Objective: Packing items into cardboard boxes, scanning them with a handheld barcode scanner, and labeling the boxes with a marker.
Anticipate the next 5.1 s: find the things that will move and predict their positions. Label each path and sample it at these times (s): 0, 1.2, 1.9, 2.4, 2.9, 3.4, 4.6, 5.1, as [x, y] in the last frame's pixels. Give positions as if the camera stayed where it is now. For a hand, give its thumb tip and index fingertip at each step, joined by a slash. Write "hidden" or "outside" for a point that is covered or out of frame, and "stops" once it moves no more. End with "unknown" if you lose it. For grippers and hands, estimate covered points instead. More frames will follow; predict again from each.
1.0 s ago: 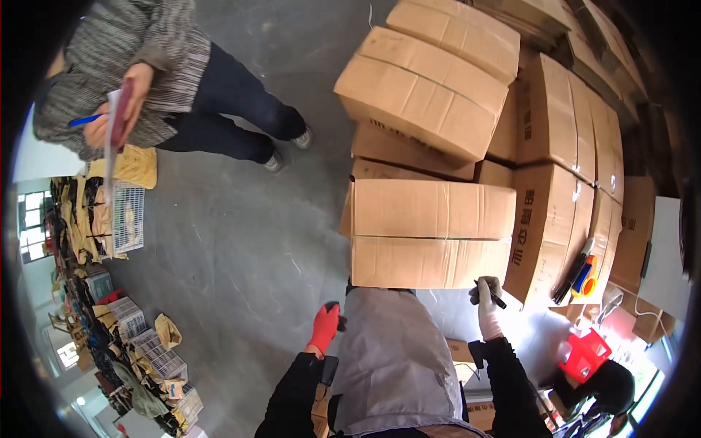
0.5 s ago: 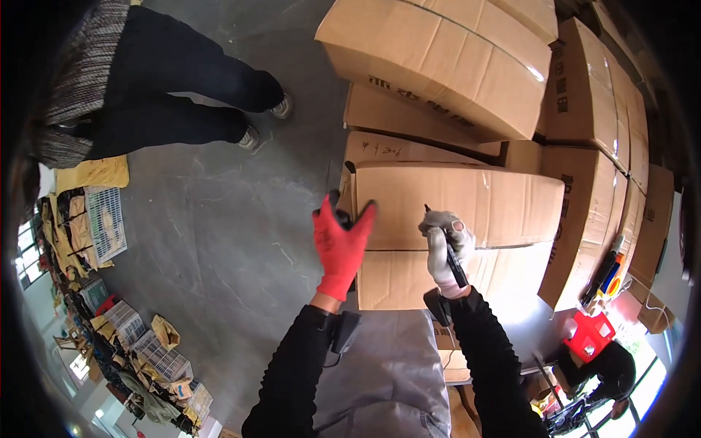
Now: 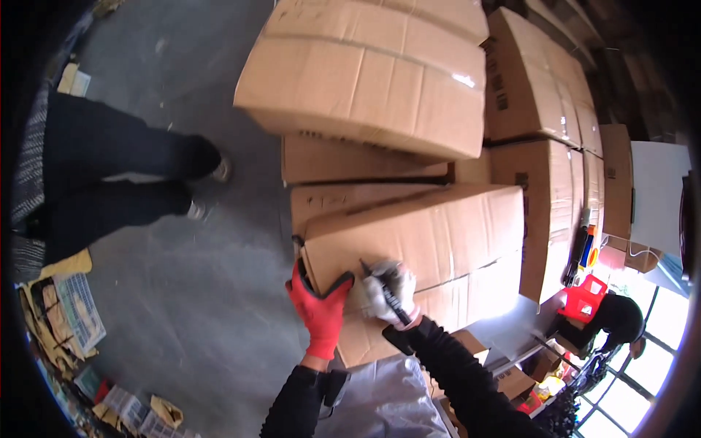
black marker pen: [387, 293] [384, 286] [404, 284] [403, 268] [385, 272] [382, 275] [370, 272] [371, 272]
left hand: [345, 278]/[303, 260] [327, 266]/[302, 258] [325, 265]/[304, 261] [336, 268]/[305, 264] [318, 270]/[299, 265] [314, 271]/[296, 263] [299, 266]/[283, 261] [302, 267]/[284, 262]
right hand: [368, 279]/[375, 269] [364, 270]/[371, 265] [380, 270]/[385, 264] [382, 251]/[383, 244] [365, 259]/[365, 250] [362, 262]/[364, 253] [354, 259]/[359, 249] [355, 258]/[361, 247]

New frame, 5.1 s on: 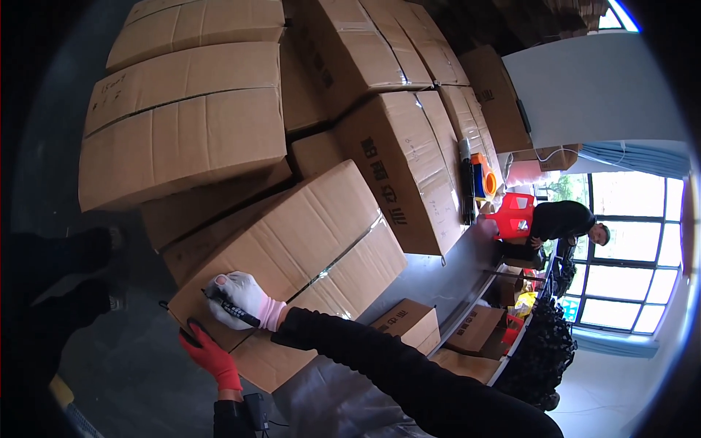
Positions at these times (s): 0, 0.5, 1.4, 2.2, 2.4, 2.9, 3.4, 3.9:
black marker pen: [231, 309] [235, 309] [235, 306] [255, 294] [250, 296] [252, 298] [255, 301] [249, 306]
right hand: [213, 302]/[210, 292] [218, 302]/[214, 294] [217, 300]/[213, 291] [230, 288]/[225, 283] [229, 289]/[224, 286] [234, 293]/[229, 290] [236, 294]/[230, 293] [232, 299]/[227, 299]

